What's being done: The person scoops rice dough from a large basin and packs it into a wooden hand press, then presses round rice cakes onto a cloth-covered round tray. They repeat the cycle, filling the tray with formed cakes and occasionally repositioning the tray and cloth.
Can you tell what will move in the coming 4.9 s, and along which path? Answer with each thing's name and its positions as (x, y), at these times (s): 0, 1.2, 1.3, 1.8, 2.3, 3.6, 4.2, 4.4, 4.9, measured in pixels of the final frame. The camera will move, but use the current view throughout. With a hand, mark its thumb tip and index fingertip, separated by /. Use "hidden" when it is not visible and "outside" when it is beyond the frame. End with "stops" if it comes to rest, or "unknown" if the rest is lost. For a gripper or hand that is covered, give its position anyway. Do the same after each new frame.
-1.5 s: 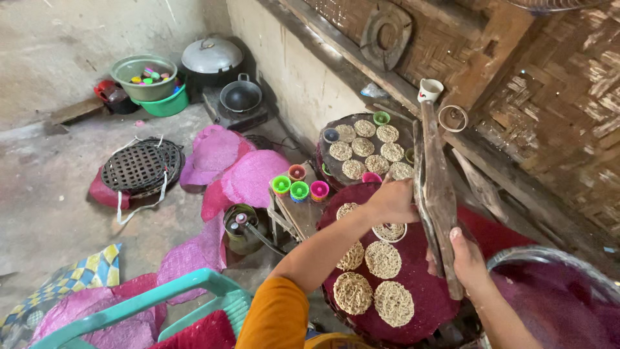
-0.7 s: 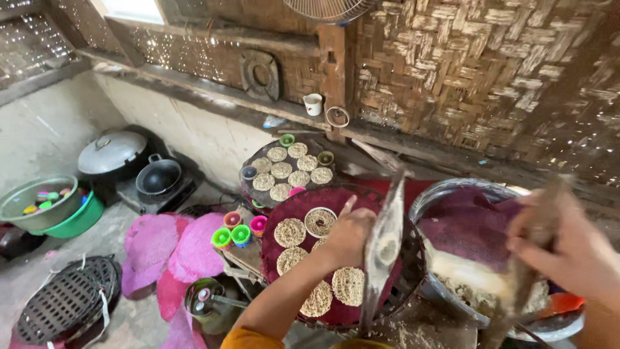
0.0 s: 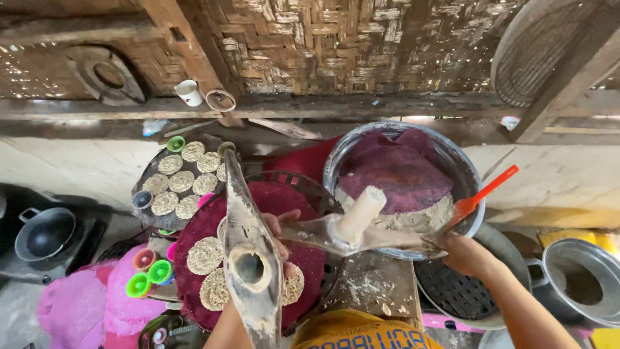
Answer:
wooden press half with dough barrel: (252, 264) (296, 265) (297, 266) (314, 248) (357, 239) (351, 233) (321, 231) (342, 233) (348, 235)
wooden press half with white plunger: (349, 234) (355, 241) (354, 242) (352, 255) (381, 265) (374, 253) (361, 265) (369, 259) (374, 261)
wooden dough spatula: (438, 242) (448, 224) (449, 225) (453, 203) (429, 204) (416, 233) (407, 215) (418, 209) (422, 224)
left hand: (288, 261)/(275, 239) (307, 249)/(316, 236) (314, 260)/(315, 237) (334, 260)/(327, 233) (355, 249)/(353, 225) (350, 233)/(341, 213) (315, 209)/(329, 202) (346, 237)/(335, 216) (349, 236)/(342, 218)
right hand: (441, 255)/(432, 240) (434, 226)/(445, 229) (436, 228)/(448, 231) (482, 211)/(471, 207) (462, 211)/(446, 190) (417, 245)/(386, 232) (435, 222)/(428, 195) (438, 216)/(437, 199) (388, 248)/(365, 227)

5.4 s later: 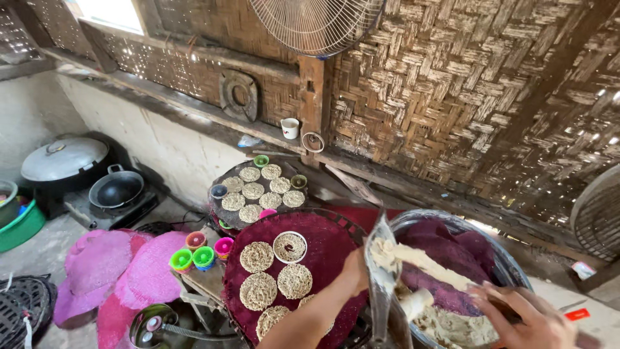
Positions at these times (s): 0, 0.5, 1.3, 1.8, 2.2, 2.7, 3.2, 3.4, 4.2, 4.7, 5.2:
wooden press half with dough barrel: (381, 264) (381, 265) (387, 270) (307, 233) (285, 268) (277, 259) (268, 218) (259, 215) (275, 218) (267, 219) (270, 212)
wooden press half with white plunger: (409, 310) (409, 306) (401, 323) (374, 282) (364, 265) (293, 237) (287, 204) (283, 195) (286, 202) (277, 205) (284, 197)
wooden dough spatula: (470, 288) (476, 308) (440, 312) hidden hidden hidden hidden hidden hidden hidden hidden
left hand: (399, 261)/(396, 243) (386, 243)/(396, 240) (397, 263)/(388, 242) (343, 235)/(341, 207) (299, 295)/(298, 233) (276, 269)/(278, 246) (277, 231)/(275, 206) (200, 174)/(222, 138) (208, 158)/(223, 156) (200, 162)/(214, 161) (204, 161)/(237, 153)
right hand: (477, 299)/(487, 281) (478, 319)/(477, 304) (435, 308)/(446, 300) (454, 318)/(461, 287) (371, 299)/(372, 247) (304, 276)/(303, 226) (302, 239)/(293, 213) (317, 229)/(297, 228) (311, 214)/(313, 230) (302, 222)/(303, 236) (309, 218)/(303, 233)

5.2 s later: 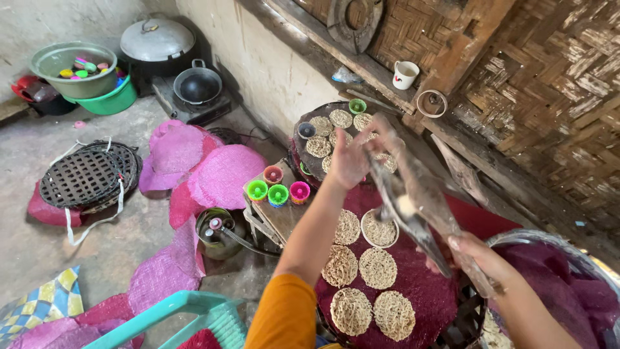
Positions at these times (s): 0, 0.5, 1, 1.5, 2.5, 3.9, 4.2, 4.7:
wooden press half with dough barrel: (403, 213) (364, 261) outside outside outside outside outside outside
wooden press half with white plunger: (428, 202) (323, 249) (228, 348) (225, 345) outside (480, 327) outside (455, 338)
white plastic ring mold: (380, 228) (380, 228) (384, 231) (391, 226) (404, 337) stops
round dark woven tray: (395, 267) (395, 267) (395, 267) (395, 267) (401, 277) (398, 295) stops
left hand: (344, 127)/(385, 123) (349, 250)/(342, 226) outside/(182, 328) outside/(168, 327) outside/(285, 326) (455, 340)/(453, 293) (395, 225)/(443, 223) (371, 220)/(407, 220)
right hand: (450, 237)/(423, 241) (413, 228)/(415, 225) (410, 230)/(416, 228) (417, 229)/(421, 228) (483, 314)/(490, 320) outside outside outside

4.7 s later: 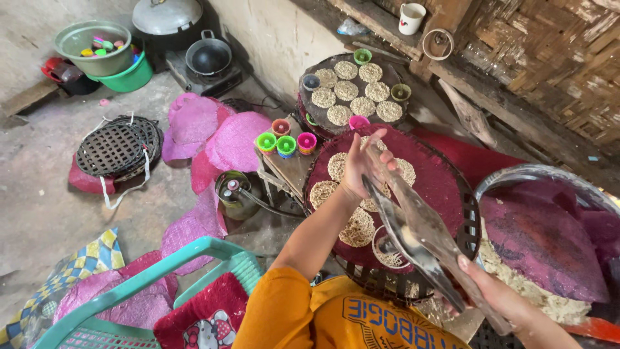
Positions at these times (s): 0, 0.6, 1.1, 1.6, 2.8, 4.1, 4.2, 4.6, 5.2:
wooden press half with dough barrel: (407, 240) (409, 233) (401, 229) (399, 199) hidden hidden hidden hidden hidden
wooden press half with white plunger: (430, 228) (434, 236) (425, 232) (421, 200) (297, 210) (328, 210) (332, 212) (355, 208) (343, 211)
white plastic ring mold: (393, 246) (393, 246) (393, 246) (393, 246) (416, 211) (417, 216) (417, 216) (417, 216) (405, 221)
round maroon mesh cloth: (385, 201) (385, 201) (385, 201) (385, 201) (385, 201) (385, 201) (385, 201) (401, 200) (399, 202)
left hand: (355, 129)/(388, 127) (376, 137)/(405, 141) (367, 141)/(395, 144) (406, 210)/(399, 205) (332, 212)/(310, 179) (362, 218)/(341, 178) (350, 210)/(339, 178) (374, 229)/(365, 191) (367, 226)/(356, 189)
right hand: (460, 259)/(442, 287) (473, 272)/(463, 287) (455, 270)/(450, 279) (450, 237)/(430, 239) (433, 201)/(439, 203) (452, 281)/(441, 281) (446, 288)/(434, 294) (435, 277)/(434, 260) (406, 239)/(409, 239)

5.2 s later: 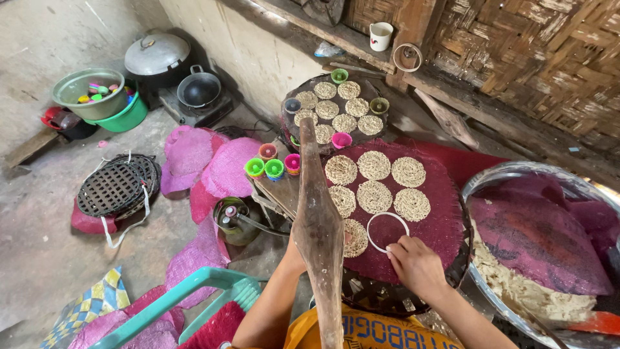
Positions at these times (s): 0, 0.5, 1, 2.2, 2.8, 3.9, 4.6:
wooden press half with dough barrel: hidden (366, 228) (399, 231) (411, 230) (516, 246) (436, 220) (393, 233)
wooden press half with white plunger: (319, 231) (381, 222) (418, 227) (429, 224) (514, 280) (548, 249) (480, 259)
wooden dough spatula: (531, 320) hidden hidden hidden hidden (594, 334) (585, 280)
left hand: (343, 243)/(330, 207) (368, 224)/(356, 211) (332, 140)/(370, 136) (349, 138)/(394, 135) (493, 273)/(483, 253) (460, 210)/(472, 200) (417, 269)/(426, 252)
right hand: (389, 251)/(393, 251) (418, 257)/(382, 274) (456, 248)/(443, 276) (475, 256)/(464, 283) (516, 267)/(532, 254) outside/(593, 348) (557, 280)/(572, 279)

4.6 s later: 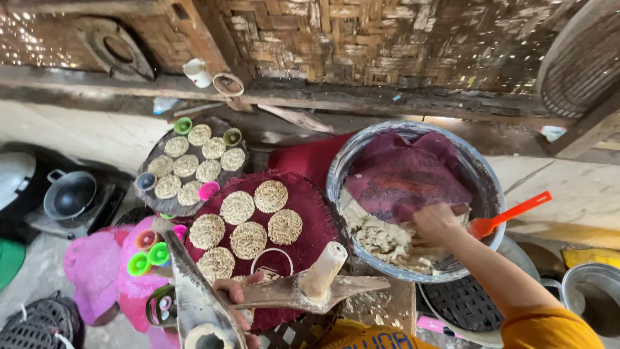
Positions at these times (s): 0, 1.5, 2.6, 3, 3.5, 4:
wooden press half with dough barrel: (207, 330) (227, 340) (239, 337) (252, 316) (264, 317) (245, 326)
wooden press half with white plunger: (312, 290) (320, 297) (323, 304) (324, 299) (332, 311) (320, 302)
wooden dough spatula: (431, 223) (418, 233) (404, 237) (425, 247) (415, 243) (416, 238)
left hand: (258, 343)/(247, 329) (268, 343)/(253, 326) (277, 342)/(262, 324) (263, 304)/(278, 279) (278, 313)/(293, 280) (244, 302)/(274, 282)
right hand: (414, 236)/(424, 227) (410, 248)/(410, 241) (393, 250)/(392, 246) (424, 256)/(417, 247) (400, 259)/(409, 257) (390, 242)/(392, 230)

